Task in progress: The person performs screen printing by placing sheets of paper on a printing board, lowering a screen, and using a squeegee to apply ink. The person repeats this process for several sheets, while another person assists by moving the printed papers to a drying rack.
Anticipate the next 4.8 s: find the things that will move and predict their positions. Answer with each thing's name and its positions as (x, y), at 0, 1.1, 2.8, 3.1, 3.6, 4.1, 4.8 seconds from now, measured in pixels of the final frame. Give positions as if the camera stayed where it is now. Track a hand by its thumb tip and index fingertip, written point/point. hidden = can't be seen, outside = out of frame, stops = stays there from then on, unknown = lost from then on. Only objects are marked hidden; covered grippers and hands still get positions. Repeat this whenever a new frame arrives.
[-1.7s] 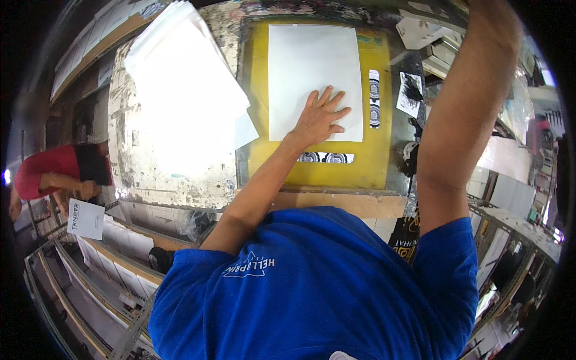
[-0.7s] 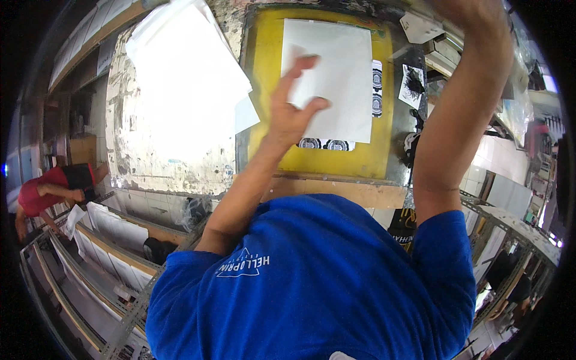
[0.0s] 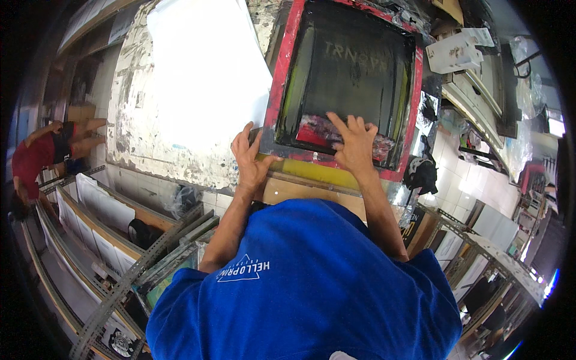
red-framed printing screen: (347, 90) (344, 83) outside outside outside outside (496, 58)
ink-stained red squeegee: (346, 138) (364, 37) hidden hidden hidden hidden hidden
white paper sheet: hidden hidden (305, 62) (194, 95) (121, 158) stops
white paper sheet: (209, 72) (209, 72) (209, 72) (209, 72) (206, 57) (207, 59) (331, 79)
left hand: (278, 159)/(262, 129) (283, 164)/(262, 135) (217, 45)/(215, 44) (137, 117)/(136, 120) (214, 111)/(207, 105) (230, 106)/(227, 104) (345, 124)/(355, 102)
right hand: (339, 144)/(331, 113) (358, 39)/(349, 21) unknown

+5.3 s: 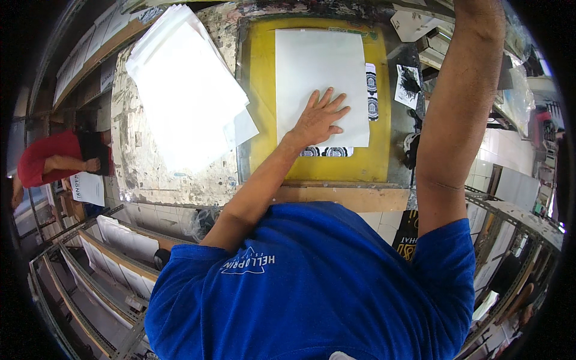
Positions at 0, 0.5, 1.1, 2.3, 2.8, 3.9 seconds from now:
red-framed printing screen: hidden hidden (305, 71) (310, 90) (315, 77) (315, 90)
ink-stained red squeegee: hidden hidden (316, 91) (323, 128) (327, 103) (328, 32)
white paper sheet: (321, 87) (320, 88) (301, 148) stops
left hand: (341, 132)/(348, 109) (342, 133)/(349, 107) (262, 140)/(208, 105) (270, 166)/(239, 137) (274, 168)/(249, 145) (275, 172)/(242, 148)

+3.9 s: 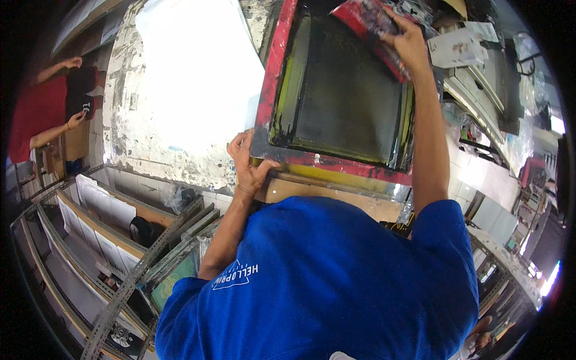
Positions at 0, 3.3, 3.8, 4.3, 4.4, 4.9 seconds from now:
red-framed printing screen: (344, 90) hidden hidden (457, 62) (353, 55) (345, 81)
ink-stained red squeegee: (373, 36) hidden hidden hidden (393, 45) (344, 141)
white paper sheet: (200, 74) (342, 80) (347, 88) (357, 100) (357, 100) hidden
left hand: (281, 162)/(252, 130) (348, 127)/(361, 106) (350, 139)/(364, 117) (339, 113)/(289, 47) (298, 130)/(229, 46) (278, 154)/(260, 125)

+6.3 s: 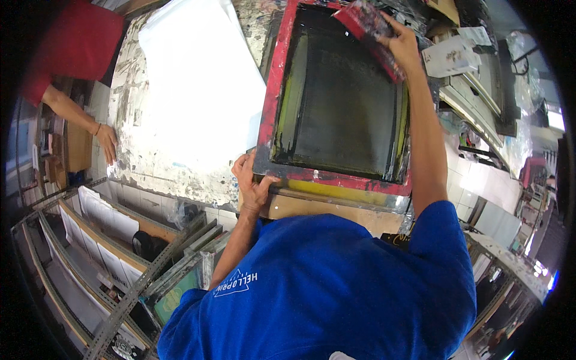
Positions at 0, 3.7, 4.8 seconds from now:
ink-stained red squeegee: (371, 40) hidden (352, 95)
white paper sheet: (203, 83) (345, 105) hidden
left hand: (281, 178)/(254, 152) (365, 147)/(363, 105) (280, 176)/(260, 149)
right hand: (376, 37)/(379, 13) outside (344, 100)/(339, 71)

